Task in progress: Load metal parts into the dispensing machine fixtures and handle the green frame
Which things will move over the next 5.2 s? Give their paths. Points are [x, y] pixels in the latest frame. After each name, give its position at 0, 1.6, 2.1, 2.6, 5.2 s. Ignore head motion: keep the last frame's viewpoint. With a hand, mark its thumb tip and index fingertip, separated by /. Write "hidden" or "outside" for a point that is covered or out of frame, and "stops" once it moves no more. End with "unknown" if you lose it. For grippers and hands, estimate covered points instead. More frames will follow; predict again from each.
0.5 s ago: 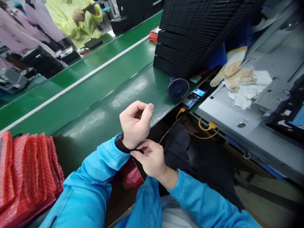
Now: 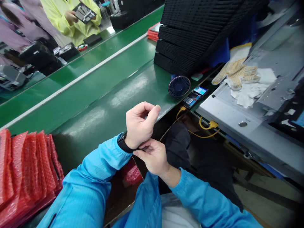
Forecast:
blue cover plate with metal block handle: [300, 120] [300, 120] [282, 115] [289, 104] outside
left hand: [162, 105]/[157, 117] [151, 117]/[137, 121] [143, 117]/[133, 119] [164, 117]/[157, 116] [217, 73]/[231, 51]
right hand: [133, 152]/[139, 150] [142, 153]/[139, 145] [263, 110]/[274, 102] [287, 104]/outside outside

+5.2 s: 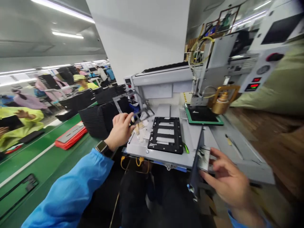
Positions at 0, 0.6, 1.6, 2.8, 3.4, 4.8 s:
blue cover plate with metal block handle: [199, 161] [190, 158] [177, 133] [172, 130] hidden hidden
thin metal plate with cutouts: [133, 109] [167, 133] hidden hidden hidden hidden
left hand: [135, 127]/[135, 117] [159, 144]/[163, 138] [130, 193]/[134, 192] [136, 162]/[144, 171] [97, 155]/[113, 155] [95, 156]/[107, 158]
right hand: [199, 166]/[213, 172] [194, 162]/[205, 164] [177, 132]/[179, 128] [122, 216]/[120, 213] [105, 207]/[103, 199] [105, 200]/[107, 199]

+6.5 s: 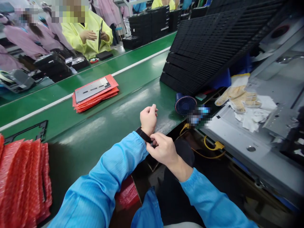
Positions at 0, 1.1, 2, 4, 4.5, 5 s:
left hand: [154, 104]/[156, 111] [157, 106]/[160, 114] [144, 101]/[146, 108] unknown
right hand: [150, 142]/[150, 141] [146, 145]/[147, 147] [143, 138]/[142, 136] unknown

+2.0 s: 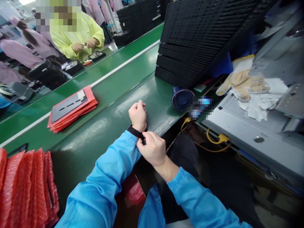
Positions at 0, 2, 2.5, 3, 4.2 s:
thin metal plate with cutouts: hidden hidden hidden [217, 11] outside

